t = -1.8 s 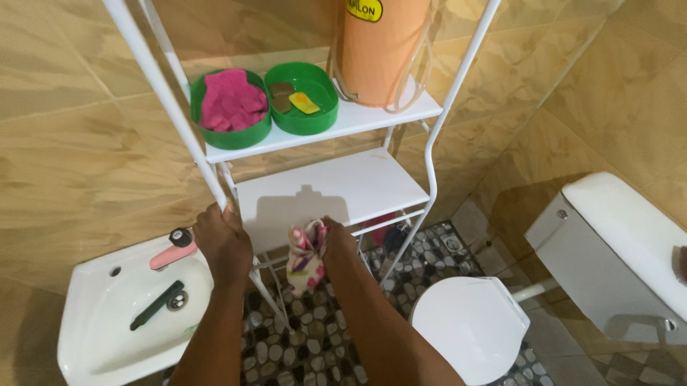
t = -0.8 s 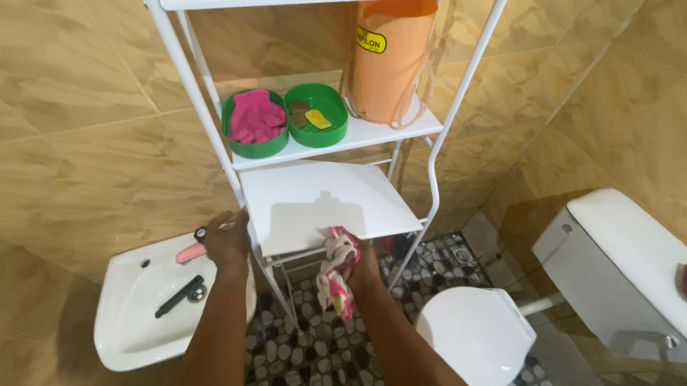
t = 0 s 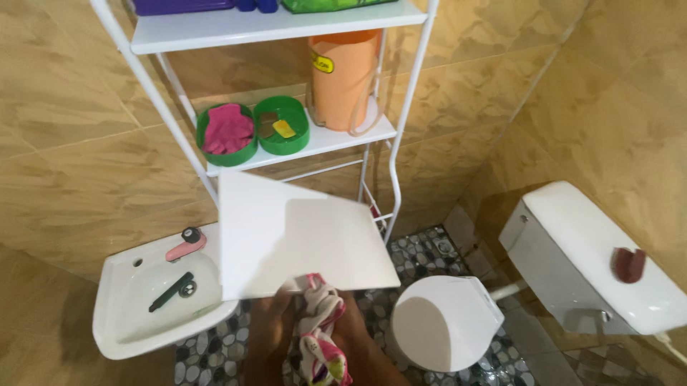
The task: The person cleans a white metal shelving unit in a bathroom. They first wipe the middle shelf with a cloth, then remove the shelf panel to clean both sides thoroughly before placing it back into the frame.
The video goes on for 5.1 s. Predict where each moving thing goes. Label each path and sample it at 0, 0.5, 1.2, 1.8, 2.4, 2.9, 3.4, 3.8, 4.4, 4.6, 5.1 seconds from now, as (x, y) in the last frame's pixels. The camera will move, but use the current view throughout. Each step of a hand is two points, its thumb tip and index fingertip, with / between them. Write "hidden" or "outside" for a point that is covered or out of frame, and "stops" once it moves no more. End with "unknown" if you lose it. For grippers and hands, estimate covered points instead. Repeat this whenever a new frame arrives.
white shelf panel: (301, 238) (319, 228) (338, 226) (365, 229) (346, 221) (338, 222) (341, 223) (339, 225) (339, 225) (335, 231) (334, 225)
white and pink cloth: (321, 330) (407, 334) (426, 199) (387, 234) (391, 227) (352, 235) (353, 223) (388, 241) (381, 238) (334, 233) (359, 217)
left hand: (266, 273)/(281, 263) (279, 256)/(296, 238) (306, 226)/(314, 214) (299, 225)/(333, 217) (274, 236)/(306, 215) (261, 241)/(294, 218) (252, 240)/(296, 217) (269, 244)/(295, 220) (259, 247)/(297, 222) (244, 239)/(296, 217) (251, 243)/(295, 210)
right hand: (337, 277)/(312, 286) (396, 260)/(377, 269) (506, 139)/(497, 139) (340, 239)/(337, 232) (351, 228)/(354, 230) (302, 301)/(303, 287) (302, 264)/(294, 245) (343, 208)/(361, 183) (366, 182)/(384, 169) (295, 276)/(286, 246) (324, 205)/(317, 176)

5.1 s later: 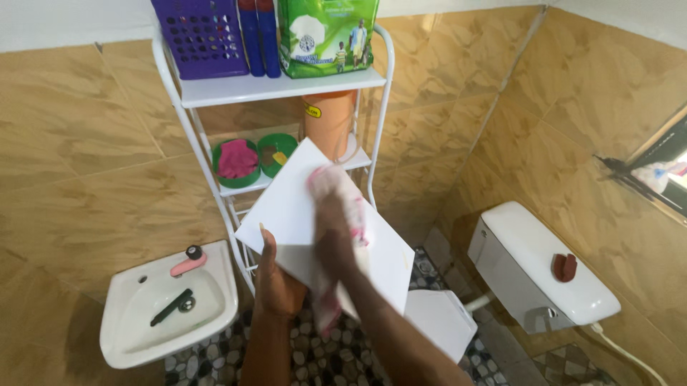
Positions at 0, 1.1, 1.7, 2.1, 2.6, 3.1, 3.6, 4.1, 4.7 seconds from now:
white shelf panel: (322, 231) (309, 222) (303, 206) (306, 205) (319, 208) (316, 195) (338, 226) (350, 262) (390, 271)
white and pink cloth: (341, 220) (352, 202) (354, 253) (384, 240) (345, 238) (397, 280) (429, 270) (412, 306) (393, 271)
left hand: (262, 236)/(292, 215) (245, 227)/(262, 206) (246, 215)/(267, 197) (249, 224)/(268, 202) (253, 228)/(273, 211) (232, 229)/(256, 204) (283, 231)/(318, 242) (313, 245)/(332, 244) (356, 262)/(371, 269)
right hand: (315, 211)/(309, 189) (328, 180)/(336, 158) (312, 256)/(323, 232) (374, 212)/(380, 194) (322, 264)/(333, 240) (418, 239)/(412, 242) (401, 247)/(408, 250) (392, 308)/(403, 307) (405, 244)/(403, 249)

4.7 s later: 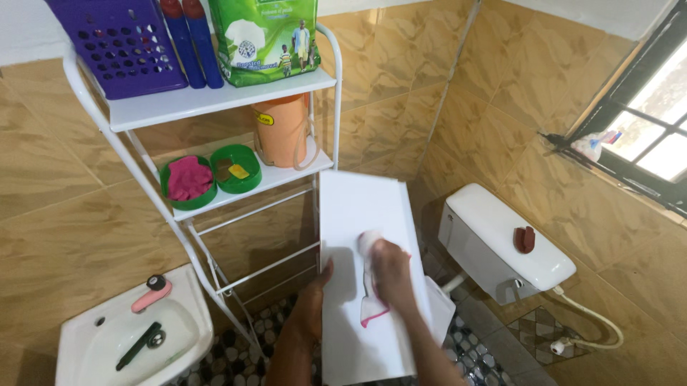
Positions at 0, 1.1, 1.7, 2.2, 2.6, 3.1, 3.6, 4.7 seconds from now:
white shelf panel: (367, 273) (373, 254) (356, 251) (332, 187) (330, 169) (321, 159) (300, 156) (357, 246)
white and pink cloth: (370, 273) (355, 222) (366, 203) (365, 277) (342, 273) (375, 268) (361, 293) (433, 170)
left hand: (331, 270)/(348, 274) (328, 254)/(329, 250) (312, 262)/(318, 270) (296, 226)/(308, 251) (304, 225)/(309, 223) (299, 219)/(314, 219) (281, 219)/(301, 218) (310, 236)/(318, 250)
right hand: (379, 245)/(377, 249) (341, 232)/(340, 200) (349, 210)/(347, 188) (337, 297)/(344, 272) (342, 282)/(350, 265) (380, 257)/(387, 252) (358, 277)/(366, 276) (463, 139)/(471, 127)

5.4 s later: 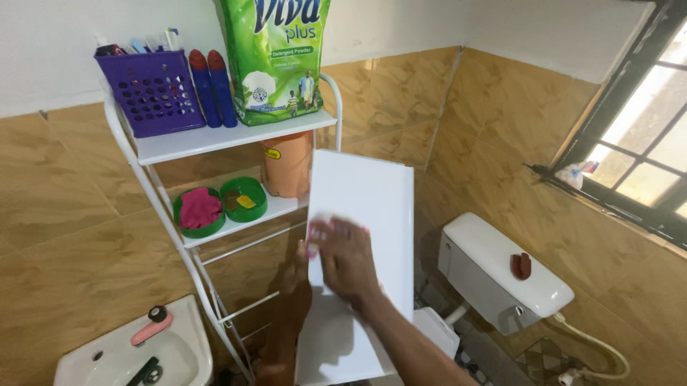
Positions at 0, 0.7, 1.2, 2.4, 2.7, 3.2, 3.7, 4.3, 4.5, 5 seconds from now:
white shelf panel: (360, 263) (350, 258) (343, 214) (352, 237) (356, 233) (352, 247) (337, 243) (352, 250) (350, 238) (336, 214)
white and pink cloth: (331, 236) (352, 308) (392, 321) (363, 235) (312, 244) (317, 220) (366, 220) (321, 234) (330, 225) (385, 257)
left hand: (303, 262)/(305, 251) (306, 247)/(319, 258) (317, 231)/(322, 230) (315, 236)/(320, 239) (304, 235)/(299, 233) (298, 241)/(312, 240) (292, 244)/(304, 243) (301, 250)/(315, 258) (301, 248)/(316, 256) (289, 235)/(305, 236)
right hand: (325, 248)/(313, 246) (322, 301)/(315, 283) (354, 332)/(352, 335) (366, 210)/(370, 196) (314, 235)/(312, 209) (326, 199)/(315, 181) (377, 193)/(387, 172) (322, 212)/(319, 195) (329, 222)/(337, 198) (422, 227)/(421, 229)

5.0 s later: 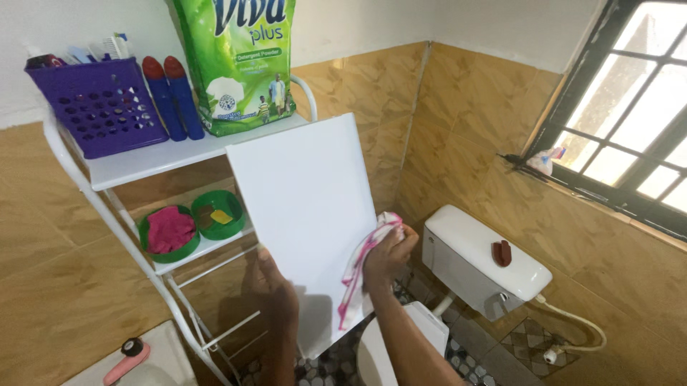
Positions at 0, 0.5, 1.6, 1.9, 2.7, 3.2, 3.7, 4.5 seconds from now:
white shelf panel: (309, 225) (324, 259) (354, 281) (364, 279) (352, 273) (335, 270) (336, 273) (354, 264)
white and pink cloth: (365, 263) (402, 265) (372, 214) (338, 283) (315, 220) (370, 215) (378, 251) (328, 277)
left hand: (260, 254)/(278, 251) (299, 273)/(309, 271) (310, 274)/(320, 267) (315, 279)/(318, 267) (327, 282)/(310, 257) (317, 290)/(319, 271) (322, 294)/(326, 279) (293, 279)/(328, 278)
right hand: (399, 229)/(398, 230) (425, 231)/(411, 235) (375, 225)/(374, 205) (309, 290)/(297, 268) (307, 235)/(297, 215) (358, 171)/(356, 174) (381, 223)/(384, 213) (335, 307)/(330, 287)

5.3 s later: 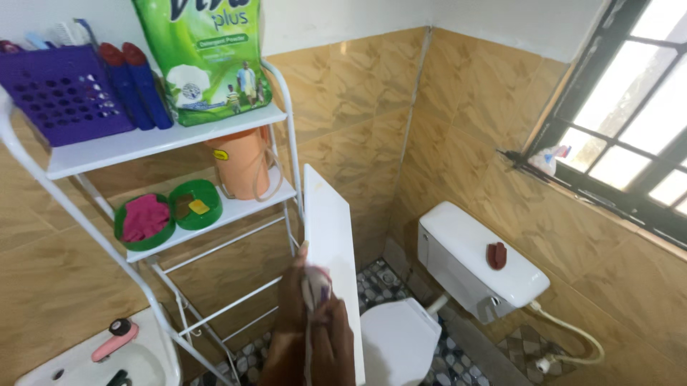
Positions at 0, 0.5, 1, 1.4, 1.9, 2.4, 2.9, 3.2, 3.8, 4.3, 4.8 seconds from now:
white shelf panel: (332, 268) (321, 240) (316, 236) (315, 248) (336, 224) (405, 195) (376, 156) (417, 180) (452, 165) (444, 154) (378, 155)
white and pink cloth: (317, 289) (380, 293) (387, 335) (402, 327) (334, 362) (340, 298) (348, 281) (352, 271) (359, 252) (365, 251) (383, 280)
left hand: (299, 256)/(316, 269) (301, 260)/(306, 244) (278, 271)/(283, 258) (215, 274)/(252, 259) (296, 318)/(321, 320) (329, 296)/(351, 293) (342, 264)/(355, 266) (350, 260)/(357, 253) (351, 259)/(354, 252) (358, 247)/(349, 245) (336, 234)/(327, 204)
right hand: (325, 311)/(332, 298) (372, 318)/(370, 312) (401, 255)/(398, 284) (400, 246)/(398, 275) (352, 273)/(334, 274) (377, 256)/(374, 249) (387, 244)/(372, 248) (379, 250)/(371, 250) (414, 243)/(392, 240) (423, 236)/(399, 231) (410, 222)/(404, 218)

